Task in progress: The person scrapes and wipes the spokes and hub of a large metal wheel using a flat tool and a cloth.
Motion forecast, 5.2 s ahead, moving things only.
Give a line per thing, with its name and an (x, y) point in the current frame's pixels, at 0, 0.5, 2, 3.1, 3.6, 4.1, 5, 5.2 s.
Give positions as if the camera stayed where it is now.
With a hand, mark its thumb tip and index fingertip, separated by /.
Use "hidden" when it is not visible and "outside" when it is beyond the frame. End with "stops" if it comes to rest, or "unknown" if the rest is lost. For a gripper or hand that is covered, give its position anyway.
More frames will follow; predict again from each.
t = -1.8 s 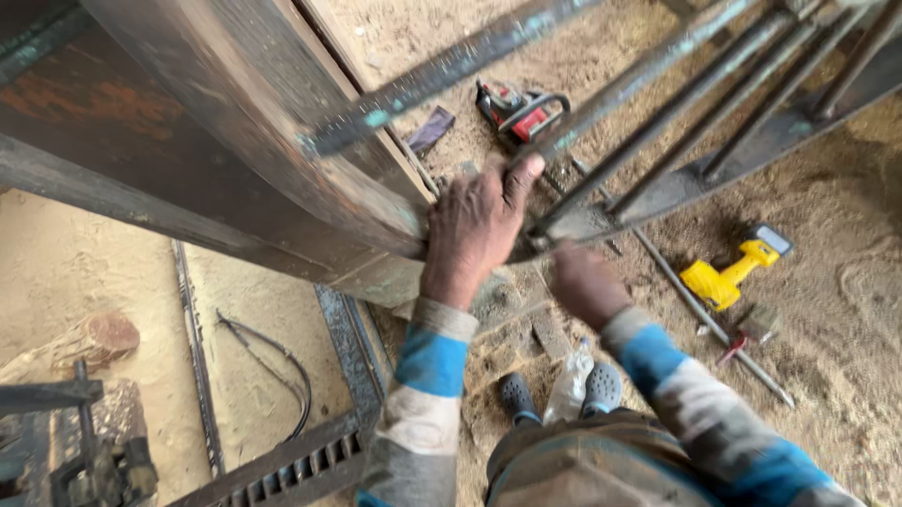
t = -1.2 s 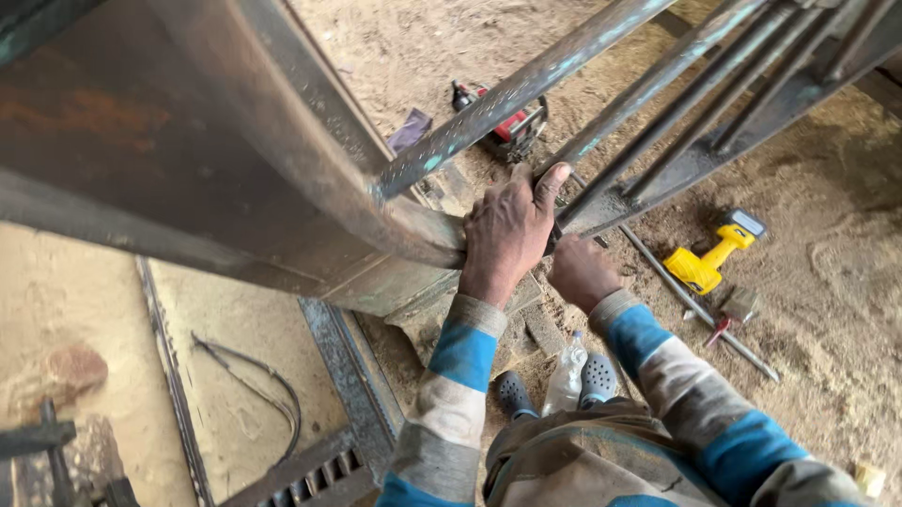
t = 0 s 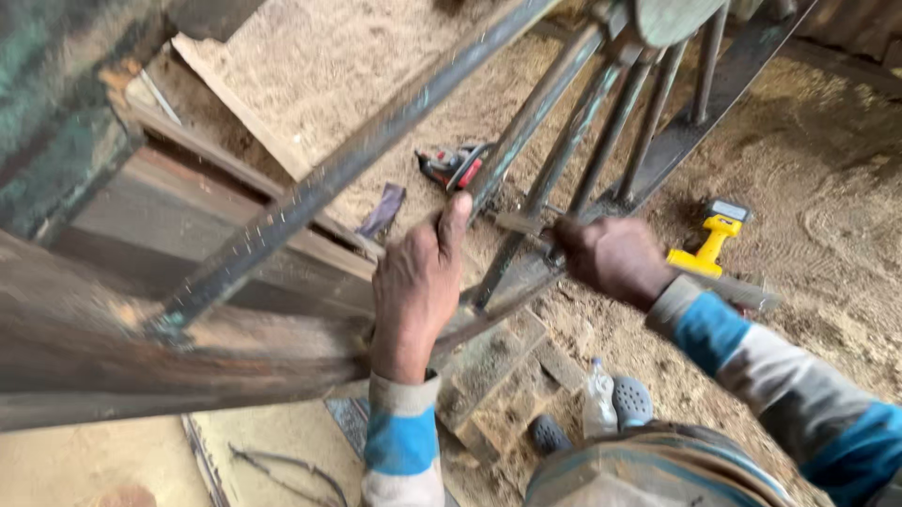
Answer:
flat metal scraper blade: (620, 253) hidden (585, 174) (605, 110) (546, 253) (561, 291) (588, 362) (649, 249)
large spoked metal wheel: (521, 130) (528, 138) (527, 136) (530, 125) (525, 132) (517, 151) (520, 168) (526, 173)
left hand: (460, 202)/(459, 244) (475, 197)/(470, 248) (492, 191)/(486, 240) (483, 201)/(464, 244) (470, 210)/(472, 256) (466, 215)/(477, 248) (479, 220)/(481, 229) (487, 221)/(496, 255)
right hand: (593, 220)/(590, 214) (591, 209)/(594, 201) (588, 191)/(599, 196) (614, 176)/(623, 176) (548, 254)/(545, 257) (551, 253)/(551, 237) (534, 245)/(547, 249) (593, 142)/(607, 125)

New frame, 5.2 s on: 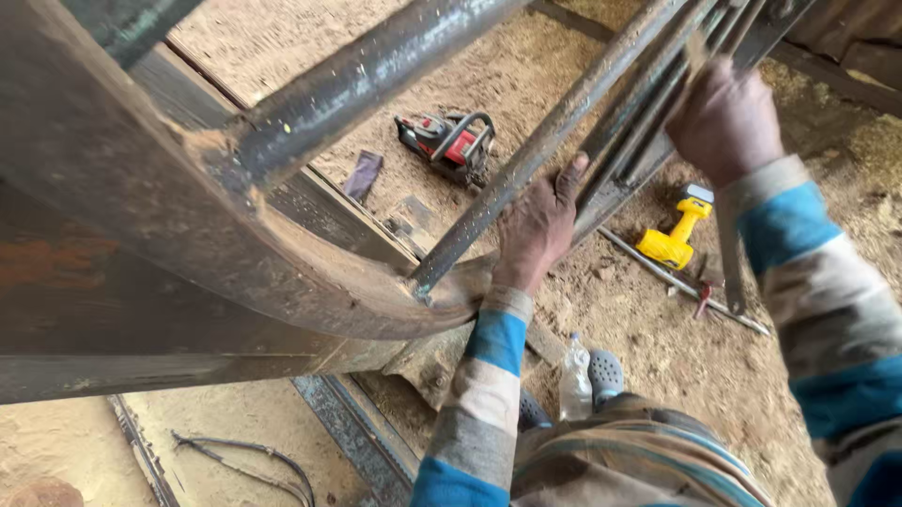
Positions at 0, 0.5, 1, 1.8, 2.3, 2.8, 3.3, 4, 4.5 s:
flat metal scraper blade: (724, 211) (716, 193) (704, 178) (668, 271) hidden hidden hidden (585, 203) (623, 150)
large spoked metal wheel: (606, 127) (596, 127) (578, 122) (607, 110) (602, 116) (610, 115) (625, 117) (623, 100) (627, 98)
left hand: (572, 174)/(560, 215) (566, 167)/(561, 208) (553, 150)/(564, 173) (564, 159)/(559, 173) (566, 160)/(563, 207) (572, 159)/(572, 173) (595, 158)/(589, 186) (592, 142)/(577, 166) (594, 143)/(577, 186)
right hand: (678, 98)/(690, 83) (639, 104)/(661, 110) (618, 169)/(623, 137) (635, 196)/(628, 184) (662, 88)/(670, 83) (623, 172)/(639, 147) (599, 220)/(607, 223) (618, 205)/(617, 198) (657, 165)/(648, 167)

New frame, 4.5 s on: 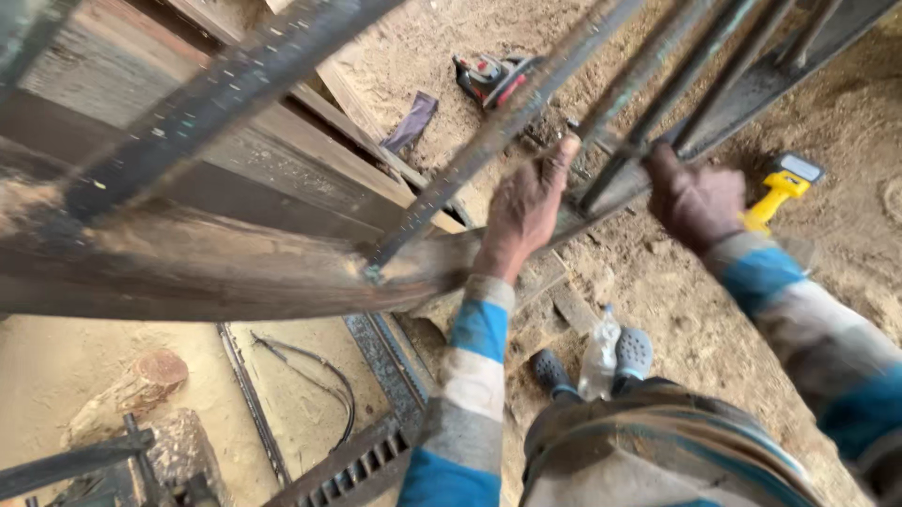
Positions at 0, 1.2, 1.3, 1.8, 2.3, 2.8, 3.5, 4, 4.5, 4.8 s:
flat metal scraper blade: (627, 151) (667, 143) (662, 120) (726, 231) (603, 267) (640, 220) (668, 182) (663, 273) (700, 31) (679, 42)
large spoked metal wheel: (606, 106) (617, 90) (615, 88) (612, 97) (584, 118) (579, 125) (592, 106) (593, 117) (570, 57) (569, 64)
left hand: (557, 155)/(549, 193) (537, 181)/(533, 204) (534, 186)/(528, 222) (532, 182)/(524, 215) (517, 183)/(525, 206) (513, 177)/(529, 202) (513, 180)/(518, 225) (533, 197)/(505, 180) (505, 116)/(482, 153) (527, 111)/(504, 154)
right hand: (660, 172)/(655, 172) (691, 142)/(685, 143) (692, 132)/(683, 129) (663, 154)/(670, 166) (589, 195)/(571, 202) (655, 119)/(627, 118) (700, 90)/(650, 82) (685, 167)/(629, 187) (708, 69)/(705, 83) (633, 199)/(637, 192)

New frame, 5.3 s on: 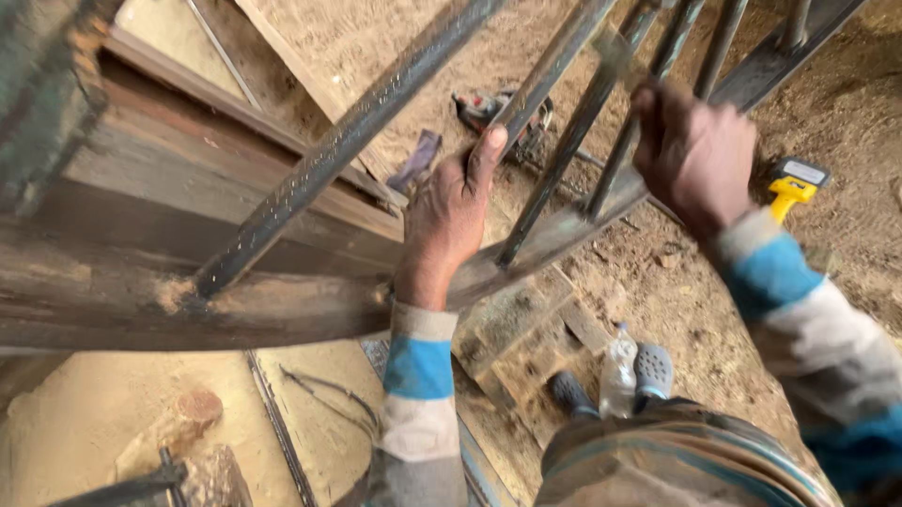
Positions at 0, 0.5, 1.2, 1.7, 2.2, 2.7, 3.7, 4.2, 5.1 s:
flat metal scraper blade: (627, 68) (634, 83) (642, 102) (604, 174) (575, 230) (594, 247) (642, 286) (611, 163) (599, 180)
large spoked metal wheel: (528, 99) (549, 107) (566, 103) (574, 116) (571, 103) (564, 102) (562, 123) (562, 122) (570, 106)
left hand: (493, 135)/(494, 177) (514, 146)/(497, 181) (534, 140)/(535, 188) (540, 149)/(555, 176) (531, 143)/(530, 190) (523, 145)/(532, 179) (529, 188)/(550, 137) (507, 169)/(542, 196) (514, 172)/(512, 212)
right hand: (653, 116)/(653, 124) (587, 233)/(592, 224) (648, 162)/(658, 163) (633, 205)/(655, 171) (595, 241)/(603, 203) (571, 215)/(581, 218) (601, 164)/(627, 159) (591, 174)/(608, 182) (624, 170)/(618, 171)

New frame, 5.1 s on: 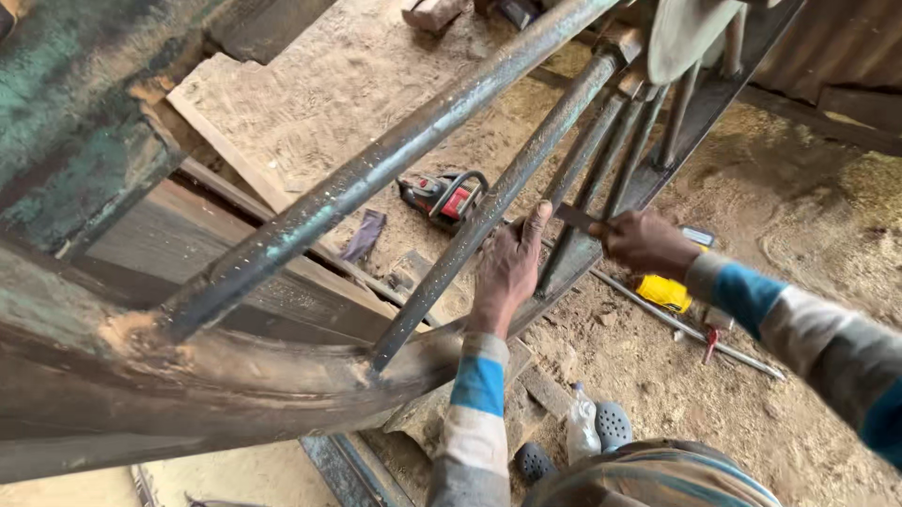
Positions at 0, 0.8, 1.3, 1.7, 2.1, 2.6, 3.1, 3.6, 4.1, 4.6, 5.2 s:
flat metal scraper blade: (592, 225) (621, 147) (691, 187) (686, 165) (623, 122) (633, 300) (644, 246) (651, 224) (683, 282) (592, 219) (653, 249)
large spoked metal wheel: (575, 162) (576, 151) (587, 139) (580, 143) (581, 144) (577, 148) (583, 154) (584, 159) (576, 134) (552, 135) (546, 146)
left hand: (536, 220)/(525, 260) (544, 211)/(535, 257) (546, 213)/(535, 256) (534, 220)/(529, 256) (541, 214)/(533, 258) (537, 208)/(534, 243) (541, 216)/(542, 255) (538, 220)/(551, 222) (590, 239)/(575, 242) (546, 174)/(524, 206) (535, 188)/(518, 214)
right hand: (615, 214)/(607, 217) (644, 162)/(632, 151) (641, 194)/(628, 190) (637, 181)/(630, 173) (653, 149)/(651, 163) (590, 235)/(585, 243) (616, 210)/(601, 209) (647, 136)/(619, 133) (664, 221)/(642, 231) (604, 230)/(593, 237) (587, 227)/(587, 236)

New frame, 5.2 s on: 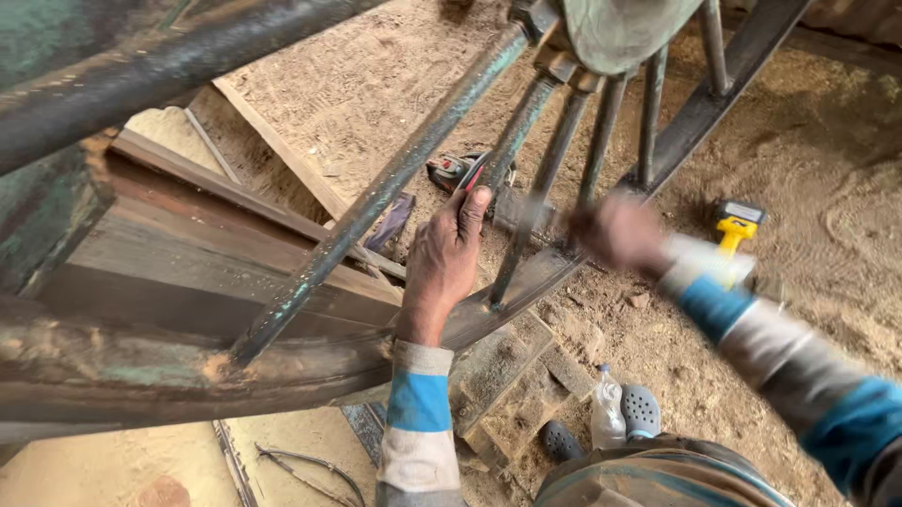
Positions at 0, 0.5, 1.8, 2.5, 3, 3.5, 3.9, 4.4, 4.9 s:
flat metal scraper blade: (641, 242) (640, 216) (646, 187) (742, 151) (661, 163) (645, 266) (639, 277) (631, 291) (630, 299)
large spoked metal wheel: (510, 141) (512, 141) (522, 146) (528, 147) (531, 147) (526, 138) (526, 141) (530, 139) (533, 136)
left hand: (480, 191)/(481, 211) (483, 190)/(485, 221) (487, 206)/(495, 219) (490, 207)/(502, 222) (491, 209)/(502, 215) (489, 189)/(503, 214) (489, 191)/(501, 215) (485, 193)/(502, 207) (489, 190)/(508, 203)
right hand: (570, 219)/(575, 226) (592, 209)/(603, 209) (587, 167)/(594, 175) (642, 123)/(640, 124) (631, 153)/(630, 151) (583, 251)/(583, 235) (610, 189)/(620, 163) (559, 265)/(560, 254) (561, 265)/(551, 251)

